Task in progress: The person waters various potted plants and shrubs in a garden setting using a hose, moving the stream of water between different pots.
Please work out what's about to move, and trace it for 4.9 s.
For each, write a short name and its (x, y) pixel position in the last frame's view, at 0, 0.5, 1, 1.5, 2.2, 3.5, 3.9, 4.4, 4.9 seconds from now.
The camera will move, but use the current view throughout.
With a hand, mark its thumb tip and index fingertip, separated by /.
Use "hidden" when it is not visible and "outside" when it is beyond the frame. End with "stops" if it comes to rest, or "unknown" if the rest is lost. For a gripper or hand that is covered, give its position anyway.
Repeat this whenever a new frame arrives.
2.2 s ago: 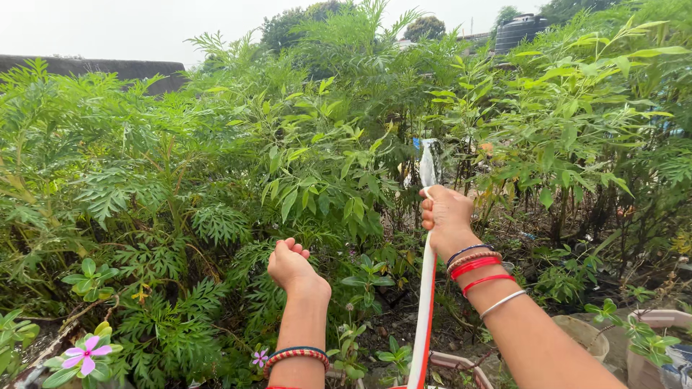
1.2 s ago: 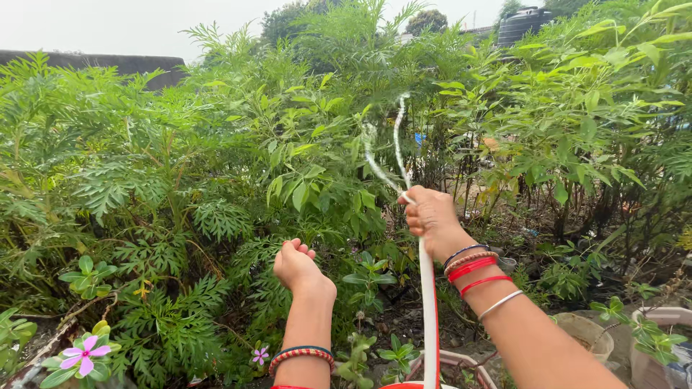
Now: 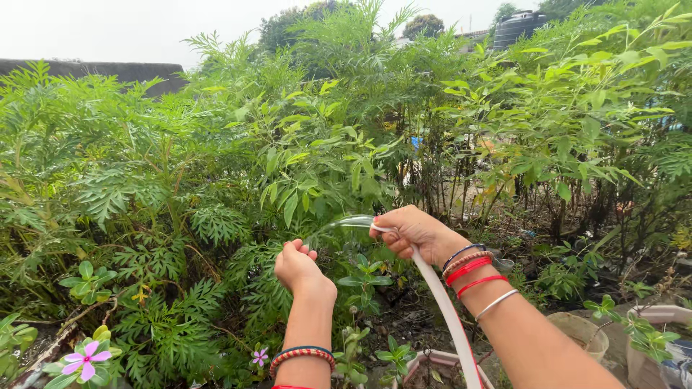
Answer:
white and orange garden hose: (447, 307) (443, 300) (407, 305) (393, 302) (444, 278) (407, 312) (401, 332) (390, 332) (409, 337)
left hand: (288, 245)/(297, 240) (289, 241)/(299, 237) (278, 240)/(290, 235) (274, 240)/(285, 235) (270, 243)/(281, 237) (270, 188)/(283, 190) (279, 201)/(289, 198) (272, 227)/(277, 230) (267, 226)/(272, 225)
right hand: (376, 223)/(377, 235) (445, 182)/(441, 188) (352, 201)/(352, 215) (356, 185)/(351, 200) (481, 128)/(473, 138) (360, 153)/(358, 164) (340, 198)/(339, 213) (357, 188)/(354, 201) (329, 215)/(332, 230)

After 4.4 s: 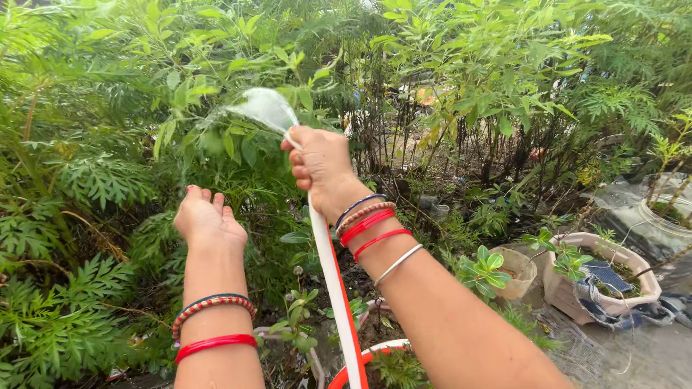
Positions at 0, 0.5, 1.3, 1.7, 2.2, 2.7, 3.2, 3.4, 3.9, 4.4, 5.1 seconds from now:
white and orange garden hose: (335, 283) (355, 286) (364, 271) (379, 275) (367, 274) (373, 278) (350, 271) (353, 272) (373, 259) (392, 267) (384, 264)
left hand: (192, 185)/(200, 189) (185, 183)/(192, 183) (200, 186)/(201, 187) (200, 187)/(204, 187) (208, 190)/(210, 188) (209, 191)/(211, 189) (212, 194)/(211, 192) (211, 196)/(210, 192) (210, 193)/(209, 189) (212, 193)/(210, 189) (217, 194)/(217, 189)
right hand: (290, 131)/(289, 148) (259, 164)/(265, 181) (320, 139)/(319, 152) (295, 160)/(299, 179) (330, 142)/(328, 155) (305, 154)/(311, 171) (314, 123)/(315, 140) (314, 124)/(315, 142) (389, 102)/(383, 114) (303, 149)/(311, 168) (317, 148)/(320, 164)

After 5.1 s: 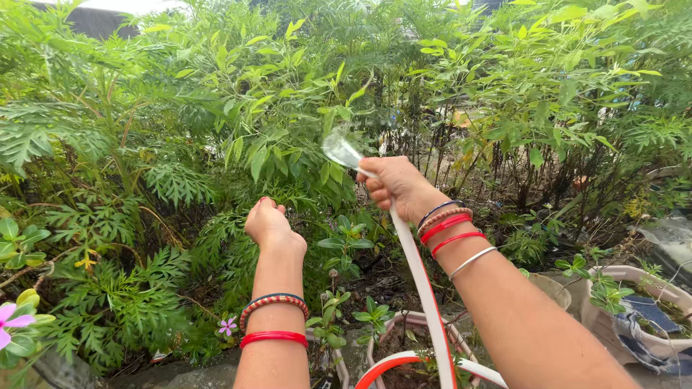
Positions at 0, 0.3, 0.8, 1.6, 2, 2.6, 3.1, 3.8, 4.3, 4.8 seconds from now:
white and orange garden hose: (421, 279) (431, 284) (420, 281) (412, 281) (421, 281) (415, 282) (416, 283) (415, 284) (441, 291) (436, 288)
left hand: (268, 200)/(268, 196) (266, 199)/(265, 196) (269, 199)/(268, 195) (270, 199)/(268, 194) (271, 199)/(270, 195) (274, 199)/(272, 195) (275, 200)/(274, 197) (280, 199)/(280, 195) (280, 201)/(279, 198) (287, 209)/(280, 197)
right hand: (363, 163)/(365, 178) (345, 175)/(352, 193) (372, 156)/(372, 171) (390, 151)/(387, 164) (351, 172)/(355, 188) (393, 154)/(389, 168) (360, 170)/(363, 184) (388, 160)/(386, 172) (342, 207)/(353, 221) (360, 179)/(366, 195)

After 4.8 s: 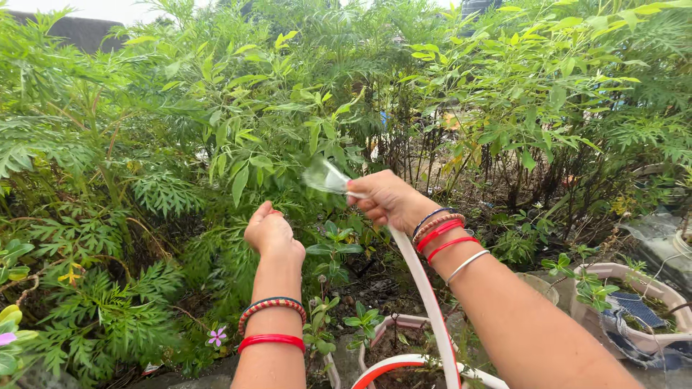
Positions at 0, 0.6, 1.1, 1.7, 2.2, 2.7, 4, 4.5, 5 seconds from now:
white and orange garden hose: (426, 290) (424, 290) (424, 294) (418, 294) (413, 293) (399, 292) (393, 286) stops
left hand: (277, 215)/(269, 203) (281, 216)/(279, 206) (268, 218)/(271, 210) (271, 214)/(267, 213) (282, 212)/(278, 209) (282, 212)/(277, 208) (283, 206)/(279, 202) stops
right hand: (348, 183)/(354, 199) (332, 197)/(343, 212) (318, 208)/(330, 225) (318, 203)/(330, 222) (340, 186)/(347, 204) (368, 161)/(367, 179) (360, 167)/(364, 180) stops

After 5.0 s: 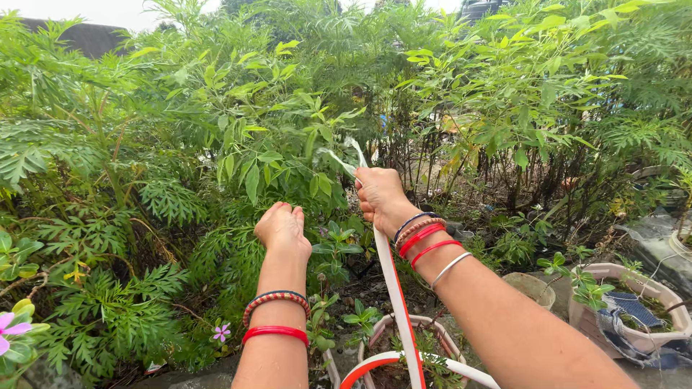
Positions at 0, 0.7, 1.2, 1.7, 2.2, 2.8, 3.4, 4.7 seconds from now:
white and orange garden hose: (394, 287) (395, 291) (389, 294) (393, 298) (390, 296) (382, 296) (391, 298) (383, 303)
left hand: (287, 205)/(283, 201) (288, 204)/(285, 200) (291, 203)/(288, 199) (291, 207)/(286, 202) (290, 209)/(287, 205) (289, 212)/(287, 207) (292, 212)/(288, 208) (277, 219)/(275, 215)
right hand: (357, 172)/(360, 184) (337, 173)/(344, 191) (342, 183)/(333, 187) (353, 185)/(344, 185) (356, 180)/(348, 183) (338, 196)/(336, 203) (359, 185)/(356, 189) (310, 216)/(306, 221)

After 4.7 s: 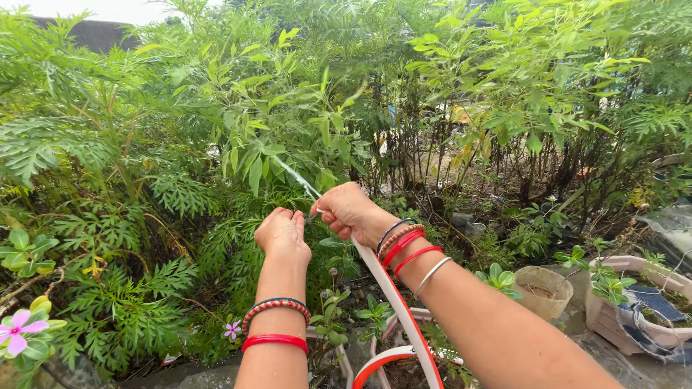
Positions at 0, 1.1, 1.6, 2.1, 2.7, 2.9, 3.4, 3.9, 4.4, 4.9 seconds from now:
white and orange garden hose: (393, 294) (413, 290) (409, 282) (423, 279) (483, 289) (501, 290) (515, 284) (573, 285) (599, 297) (594, 299)
left hand: (286, 210)/(284, 206) (316, 209)/(312, 205) (346, 211)/(342, 207) (377, 216)/(373, 209) (422, 214)/(420, 210) (444, 212)/(441, 208) (462, 205)/(459, 199) (527, 211)/(539, 215) (529, 212)/(543, 220) (514, 208)/(524, 214)
right hand: (319, 207)/(315, 212) (369, 190)/(367, 195) (390, 190)/(384, 193) (385, 200)/(381, 205) (457, 194)/(453, 198) (476, 190)/(472, 195) (503, 186)/(494, 194) (550, 181)/(544, 188) (587, 179)/(585, 183) (608, 185)/(608, 191)

